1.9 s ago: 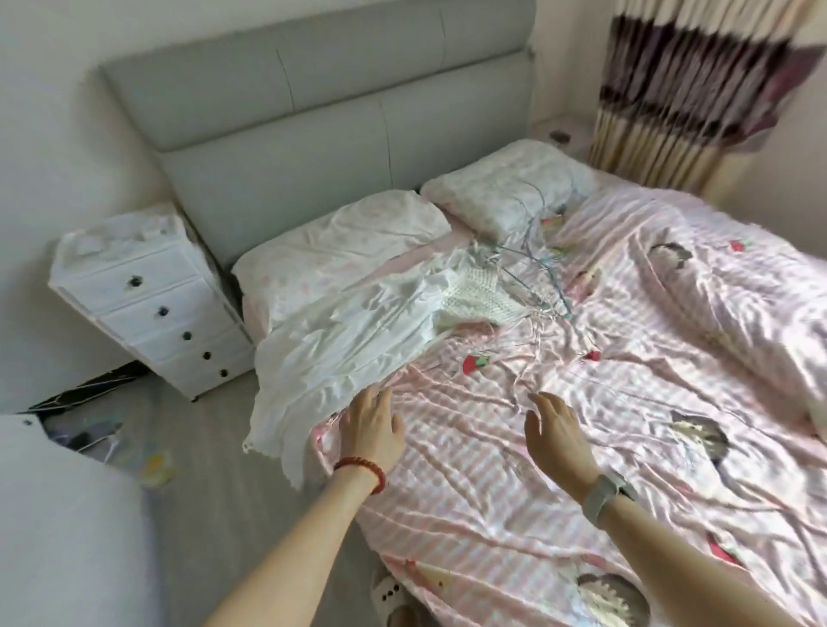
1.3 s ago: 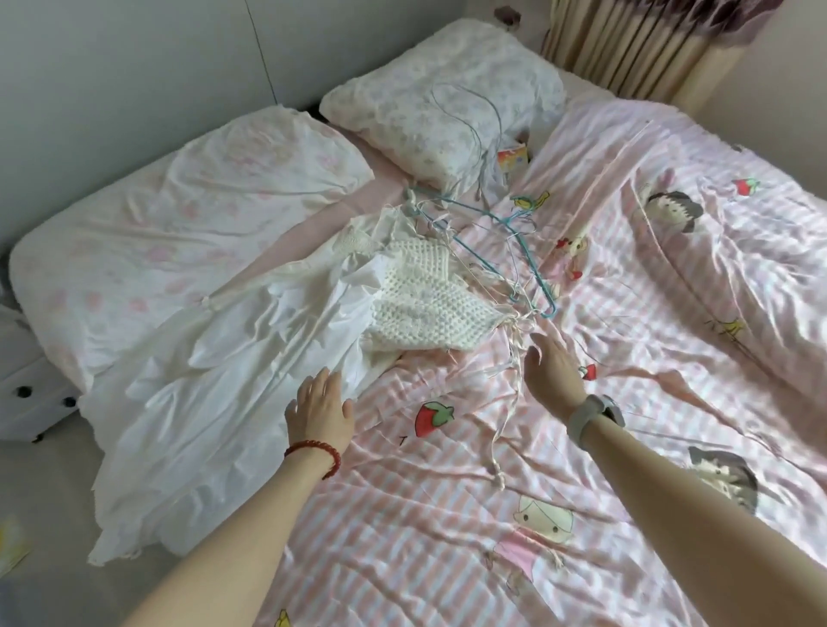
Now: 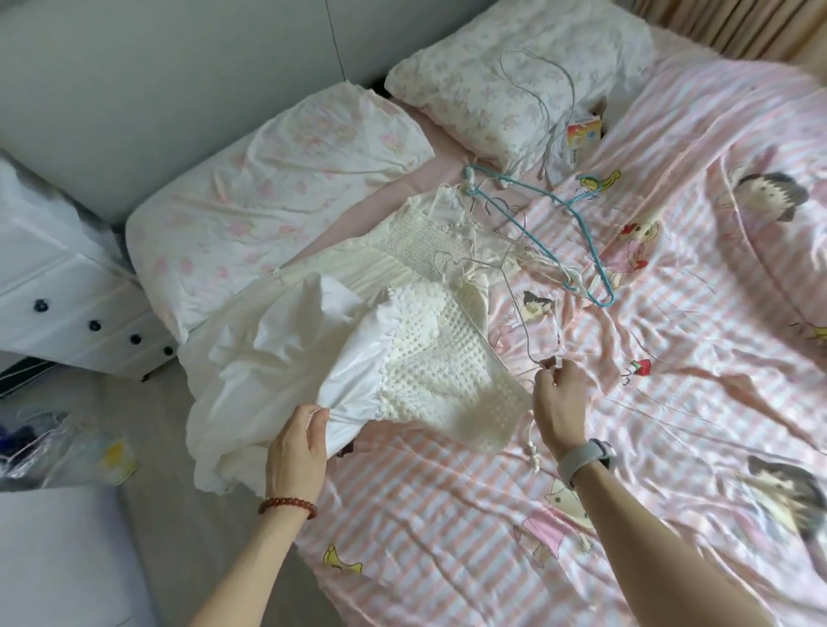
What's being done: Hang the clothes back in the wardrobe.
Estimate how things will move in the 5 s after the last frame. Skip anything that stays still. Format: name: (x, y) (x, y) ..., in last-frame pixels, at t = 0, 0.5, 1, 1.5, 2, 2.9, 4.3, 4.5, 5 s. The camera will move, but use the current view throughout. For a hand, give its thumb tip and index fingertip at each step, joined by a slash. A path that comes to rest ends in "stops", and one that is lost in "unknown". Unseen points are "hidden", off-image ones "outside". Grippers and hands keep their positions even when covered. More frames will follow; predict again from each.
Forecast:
white dress with crochet top: (368, 368) (357, 436) outside outside outside outside hidden hidden hidden
white wire hanger: (504, 304) (422, 428) outside outside outside hidden hidden hidden hidden
left hand: (321, 411)/(323, 415) (264, 542)/(268, 538) outside outside outside unknown
right hand: (544, 368)/(539, 371) (495, 453)/(508, 457) outside outside outside unknown

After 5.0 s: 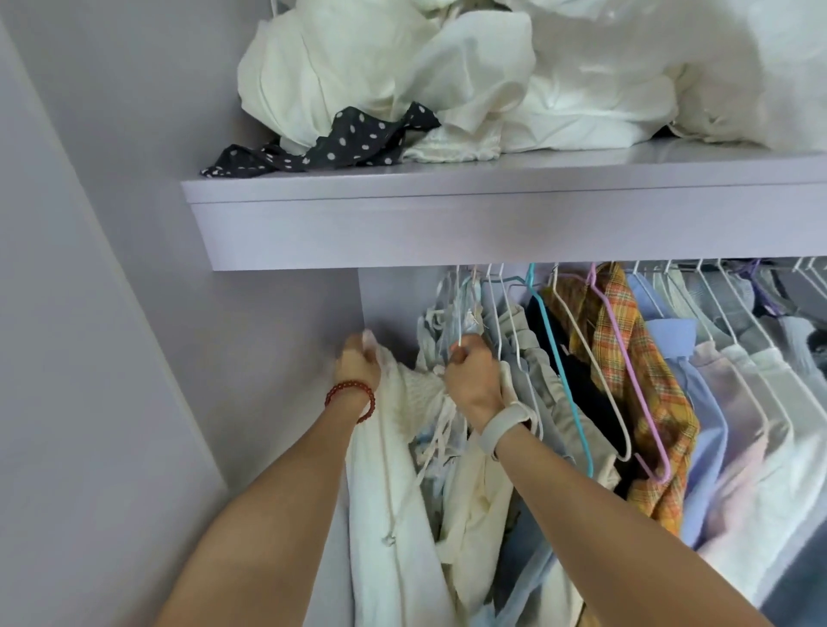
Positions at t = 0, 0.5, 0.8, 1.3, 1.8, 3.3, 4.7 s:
white dress with crochet top: (394, 485) outside outside outside hidden hidden hidden
white wire hanger: (455, 310) (438, 331) (441, 350) hidden hidden hidden hidden
left hand: (369, 346)/(364, 341) (392, 383)/(387, 368) (433, 466)/(422, 437) outside unknown
right hand: (464, 351)/(455, 350) (451, 360)/(443, 355) (497, 474)/(487, 438) outside unknown

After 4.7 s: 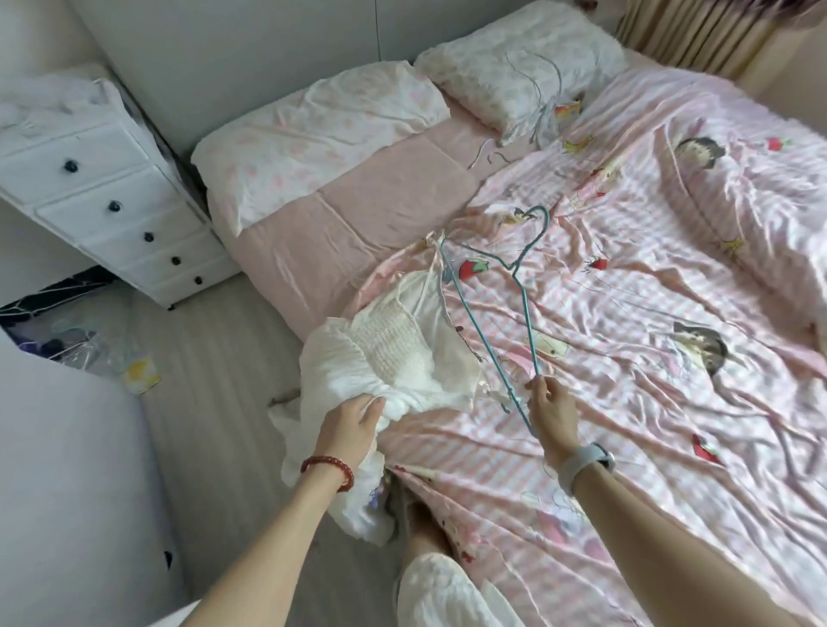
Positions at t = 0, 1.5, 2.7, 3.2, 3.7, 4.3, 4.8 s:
cream smocked dress: (368, 381) (423, 322) (402, 340) (381, 342) (319, 510) (285, 523) (257, 547)
teal hanger: (504, 310) (491, 279) (507, 290) (517, 266) (432, 344) (377, 339) (338, 360)
left hand: (380, 394)/(368, 423) (408, 246)/(408, 248) (420, 431)/(421, 422) (333, 355)/(336, 372) (264, 444)/(279, 445) (201, 489)/(223, 504) (161, 547)/(193, 548)
right hand: (537, 378)/(524, 394) (519, 304)/(514, 328) (550, 311)/(536, 326) (550, 265)/(551, 297) (484, 295)/(473, 322) (422, 309)/(422, 316) (379, 324)/(382, 333)

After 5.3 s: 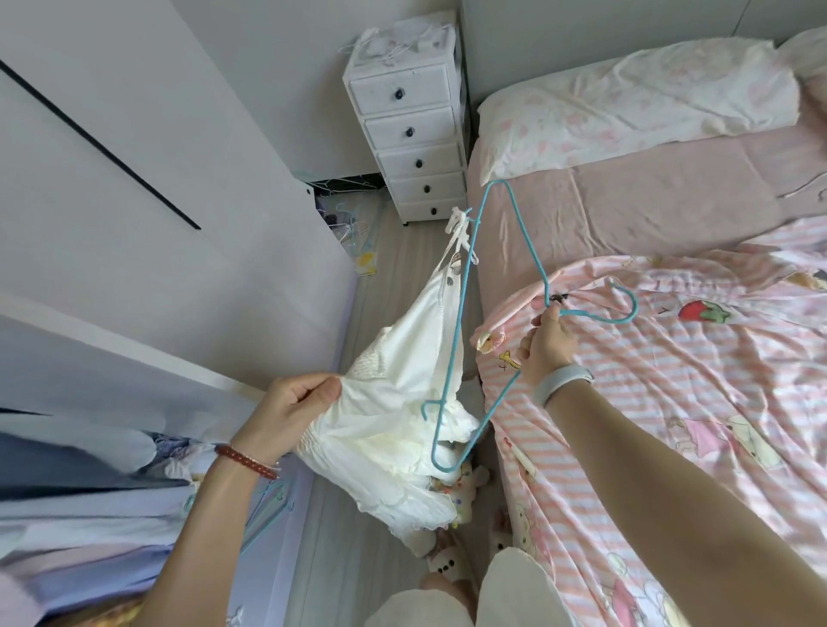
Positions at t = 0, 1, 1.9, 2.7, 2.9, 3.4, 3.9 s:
cream smocked dress: (394, 420) (391, 431) (343, 446) (375, 452) (370, 455) (362, 450) (343, 424)
teal hanger: (498, 317) (495, 317) (447, 332) (455, 328) (451, 332) (431, 323) (398, 370)
left hand: (348, 379)/(360, 388) (326, 376)/(335, 398) (243, 405)/(274, 401) (349, 449)/(340, 431) (348, 464)/(340, 425) (322, 430)/(328, 436) (283, 372)/(287, 373)
right hand: (549, 306)/(534, 323) (547, 308)/(537, 319) (491, 311)/(486, 330) (501, 314)/(506, 313) (498, 303)/(500, 306) (483, 294)/(476, 310) (432, 325)/(436, 348)

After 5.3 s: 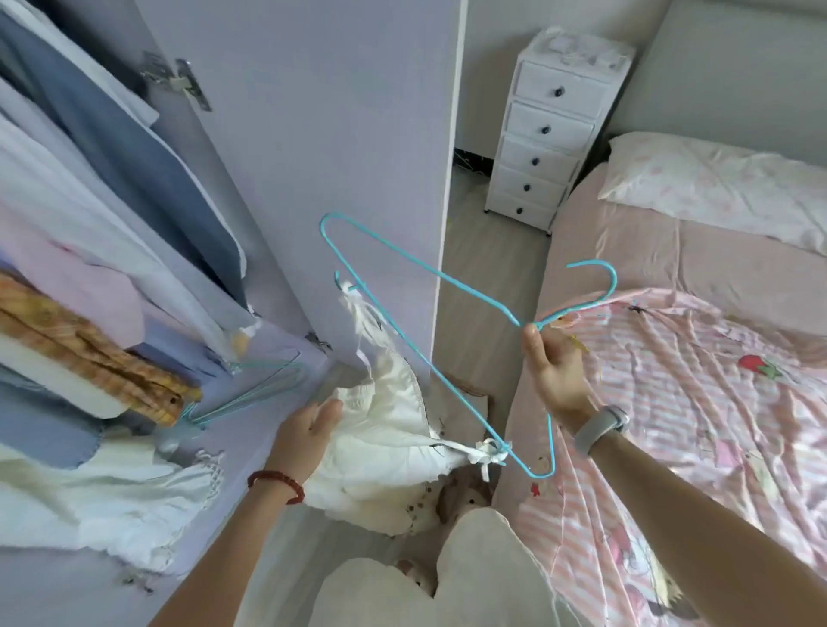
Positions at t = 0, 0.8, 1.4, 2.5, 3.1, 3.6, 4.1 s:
cream smocked dress: (381, 452) outside outside outside outside outside outside
teal hanger: (465, 336) outside outside outside outside outside outside
left hand: (341, 397)/(328, 427) outside outside outside outside outside outside
right hand: (528, 319)/(540, 360) outside outside outside outside outside outside

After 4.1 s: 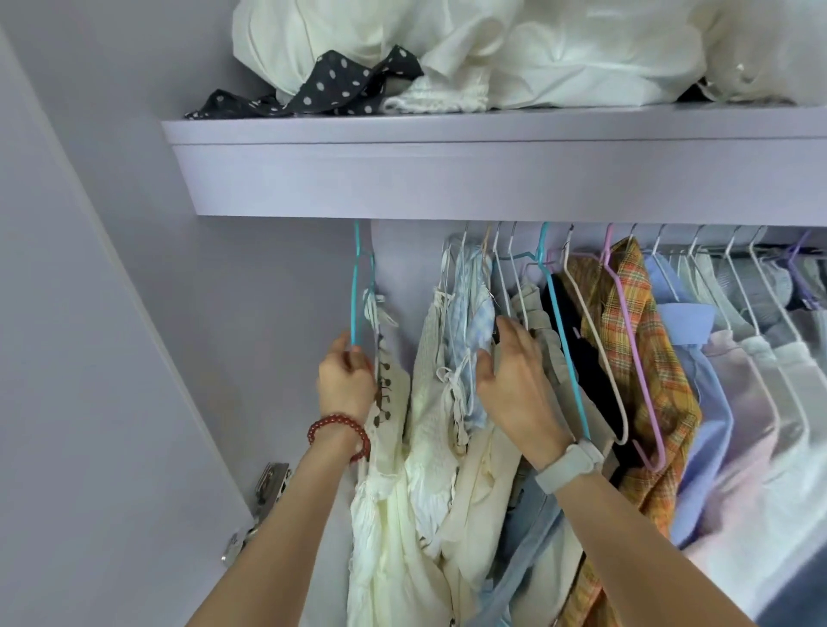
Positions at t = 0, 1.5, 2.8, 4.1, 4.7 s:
white dress with crochet top: (430, 452) (385, 464) (377, 400) stops
white wire hanger: (452, 284) (364, 288) (354, 320) stops
cream smocked dress: (385, 530) (330, 424) stops
teal hanger: (359, 304) (399, 270) stops
pale blue patterned top: (473, 330) (386, 334) (392, 317) stops
pale yellow garment: (481, 504) (427, 454) (429, 436) stops
olive gray trousers: hidden (483, 341) (460, 387) (499, 368) (499, 368)
blue jeans on hanger: (527, 530) (527, 530) (482, 427) (522, 429) (522, 429)
beige trousers: (569, 401) (569, 401) (515, 458) (561, 406) (561, 406)
orange plaid shirt: (650, 401) (650, 401) (650, 401) (633, 411) (666, 422)
blue collared shirt: (700, 407) (700, 407) (700, 407) (700, 407) (718, 414)
pale pink shirt: (743, 427) (743, 427) (743, 427) (743, 427) (732, 501)
bunch of white shirts: (788, 452) (788, 452) (788, 452) (779, 483) (803, 500)
left hand: (350, 346)/(350, 332) (351, 329)/(359, 325) (451, 350)/(457, 325) (670, 373)/(639, 344) (729, 373)/(689, 328)
right hand: (483, 345)/(497, 311) (409, 351)/(429, 309) (505, 359)/(504, 340) outside outside/(806, 382)

